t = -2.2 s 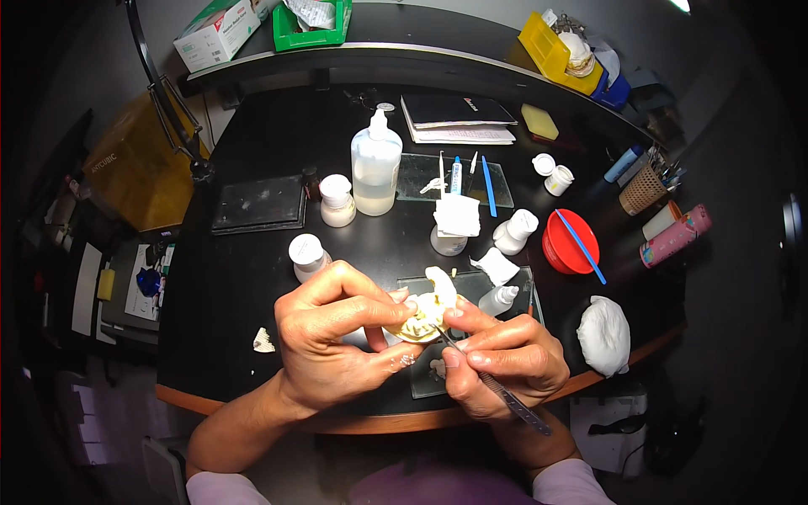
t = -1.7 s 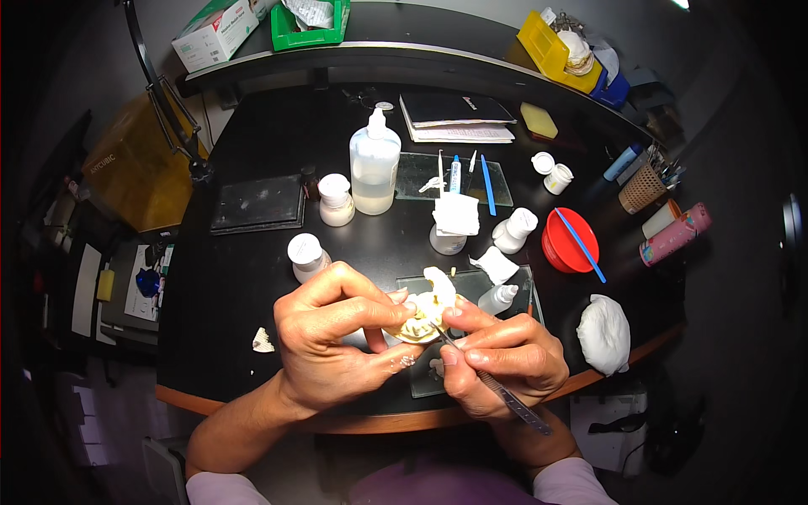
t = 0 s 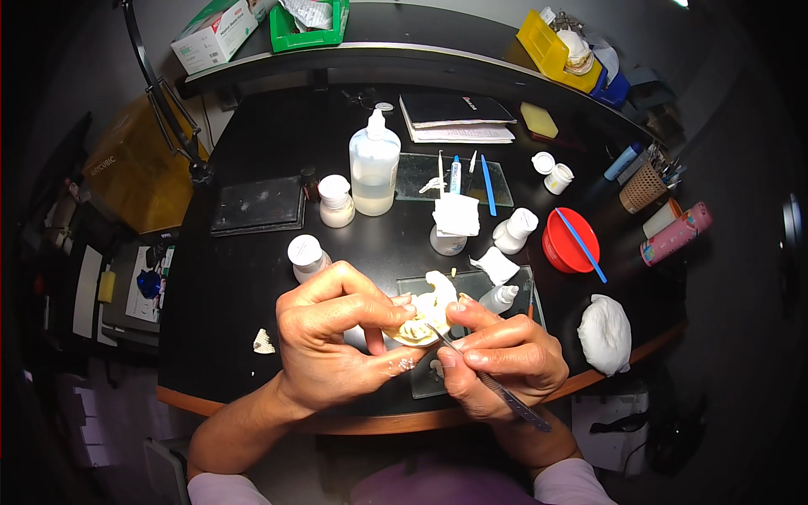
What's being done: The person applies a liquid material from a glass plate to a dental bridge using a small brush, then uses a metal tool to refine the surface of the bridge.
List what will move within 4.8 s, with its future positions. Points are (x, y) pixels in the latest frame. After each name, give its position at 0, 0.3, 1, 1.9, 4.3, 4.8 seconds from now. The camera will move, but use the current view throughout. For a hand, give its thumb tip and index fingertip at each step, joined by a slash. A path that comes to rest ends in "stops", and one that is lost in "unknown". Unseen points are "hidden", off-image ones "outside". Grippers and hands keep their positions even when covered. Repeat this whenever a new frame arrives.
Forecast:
horseshoe-shaped dental arch model: (428, 314) (427, 316) (430, 311) (393, 271) (365, 329) (365, 329)
metal scalpel: (490, 380) (487, 383) (562, 360) (567, 332) stops
left hand: (419, 347)/(409, 315) (418, 348)/(407, 316) (416, 345)/(409, 309) (371, 296)/(374, 265) unknown
right hand: (433, 360)/(463, 355) (432, 363)/(462, 358) (516, 328)/(536, 327) (570, 315)/(567, 315) (670, 272)/(682, 237) (668, 281)/(688, 259)

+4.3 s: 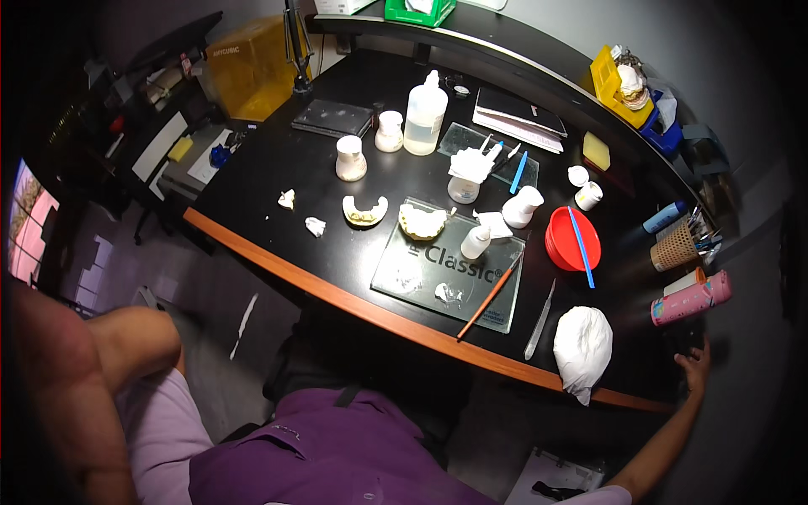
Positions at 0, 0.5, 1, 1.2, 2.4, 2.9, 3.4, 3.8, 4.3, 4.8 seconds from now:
right hand: (682, 366)/(708, 337) (675, 370)/(704, 359) (674, 369)/(703, 353) (673, 366)/(700, 348) (681, 366)/(712, 340) (685, 368)/(715, 334) (685, 368)/(715, 334) (668, 400)/(704, 363) (677, 399)/(706, 358) (676, 403)/(705, 361)

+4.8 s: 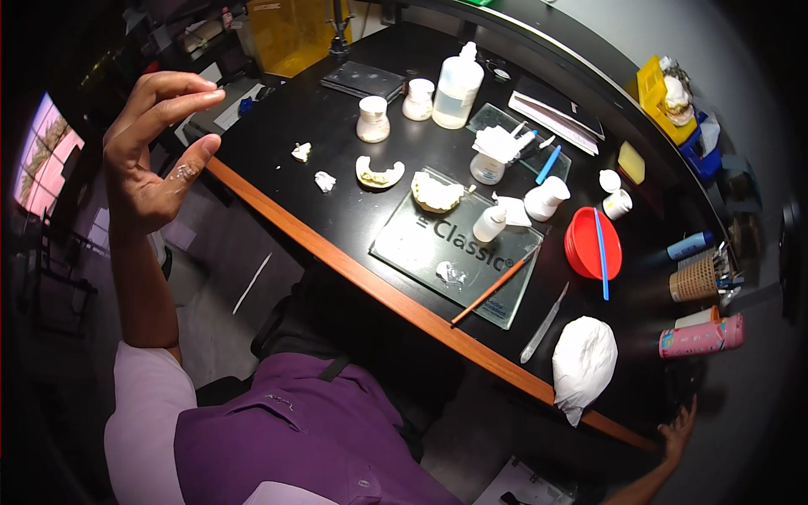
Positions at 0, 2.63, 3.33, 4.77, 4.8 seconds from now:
small brush with orange wooden handle: (494, 287) (494, 287) (646, 286) hidden hidden
left hand: (207, 137)/(217, 96) (212, 90)/(244, 60) (340, 175)/(383, 155) (333, 191)/(400, 161) (334, 193)/(401, 160)
right hand: (660, 433)/(696, 396) (636, 396)/(638, 373) (627, 272)/(638, 267) (701, 413)/(710, 412) (697, 408)/(709, 406)

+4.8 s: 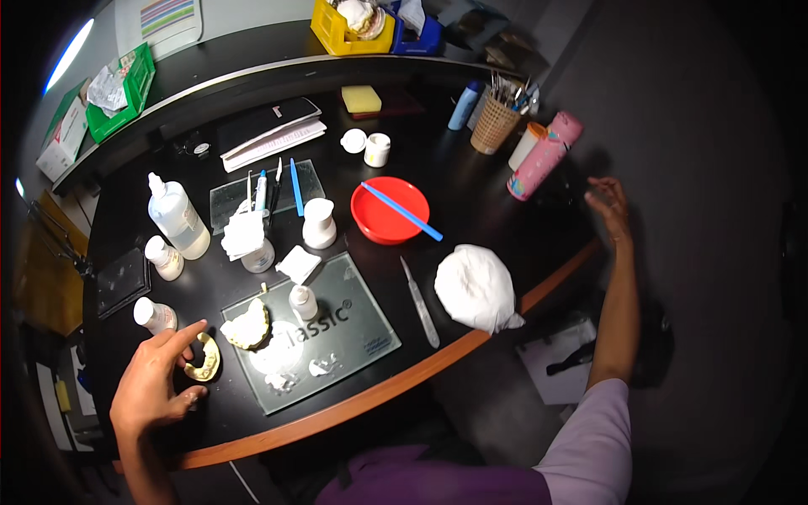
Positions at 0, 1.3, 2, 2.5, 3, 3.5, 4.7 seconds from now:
horseshoe-shaped dental arch model: (206, 360) (206, 360) (206, 360) (206, 360) (210, 364) (183, 354) (218, 335)
small brush with orange wooden handle: hidden hidden hidden hidden hidden (283, 327) (301, 415)
left hand: (197, 402)/(198, 328) (180, 429)/(147, 346) (189, 417)/(164, 342) (199, 392)/(194, 322) (202, 383)/(209, 336) (197, 393)/(189, 322) (227, 364)/(215, 292)
right hand: (591, 192)/(598, 179) (567, 209)/(565, 163) (579, 203)/(572, 165) (616, 180)/(624, 156) unknown

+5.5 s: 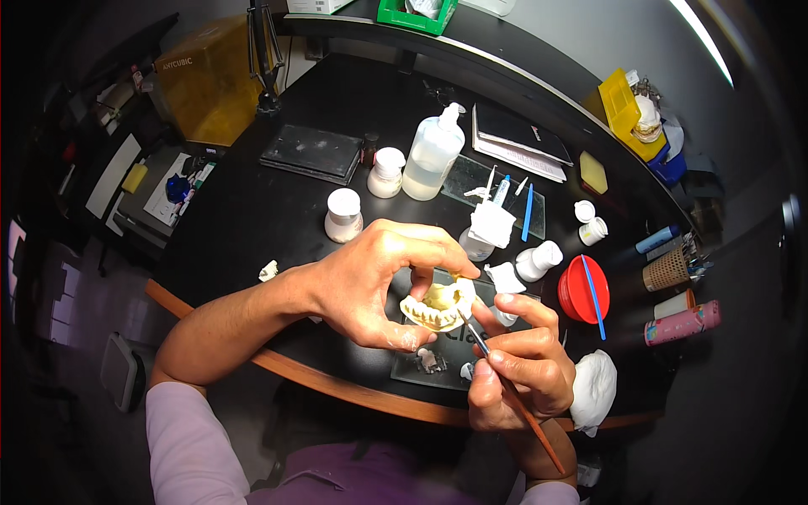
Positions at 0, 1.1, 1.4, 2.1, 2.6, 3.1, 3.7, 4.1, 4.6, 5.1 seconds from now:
horseshoe-shaped dental arch model: (441, 308) (441, 309) (441, 310) (440, 310) (441, 310) (440, 311) (440, 314) (435, 340) (433, 367) (428, 367)
small brush with orange wooden handle: (511, 393) (510, 390) (511, 390) (510, 391) (509, 392) (508, 393) (522, 387) (579, 311) (540, 272) (533, 266)
left hand: (419, 336)/(476, 272) (420, 336)/(474, 273) (419, 337)/(475, 274) (418, 337)/(475, 274) (418, 337)/(474, 275) (418, 338)/(474, 274) (418, 341)/(474, 282) (409, 363)/(468, 323) (397, 378)/(459, 355) (394, 378)/(433, 355)
right hand: (477, 355)/(491, 352) (474, 352)/(489, 352) (476, 353)/(490, 353) (476, 356)/(490, 354) (474, 359)/(487, 357) (473, 359)/(485, 359) (486, 355)/(504, 343) (542, 324)/(528, 313) (509, 302)/(477, 310) (491, 310)/(461, 321)

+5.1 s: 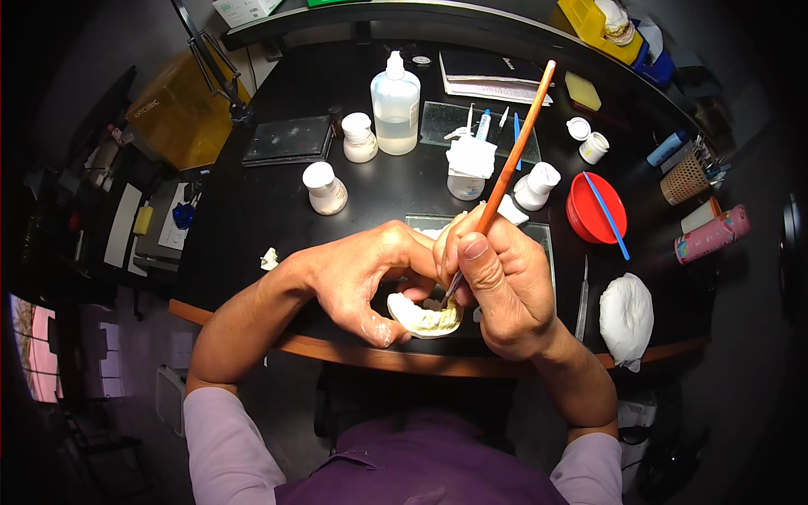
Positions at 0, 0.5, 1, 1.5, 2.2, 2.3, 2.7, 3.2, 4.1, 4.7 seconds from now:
left hand: (395, 335)/(434, 305) (395, 336)/(446, 302) (394, 338)/(435, 302) (395, 338)/(438, 302) (393, 336)/(430, 302) (391, 336)/(438, 303) (393, 339)/(451, 305) stops

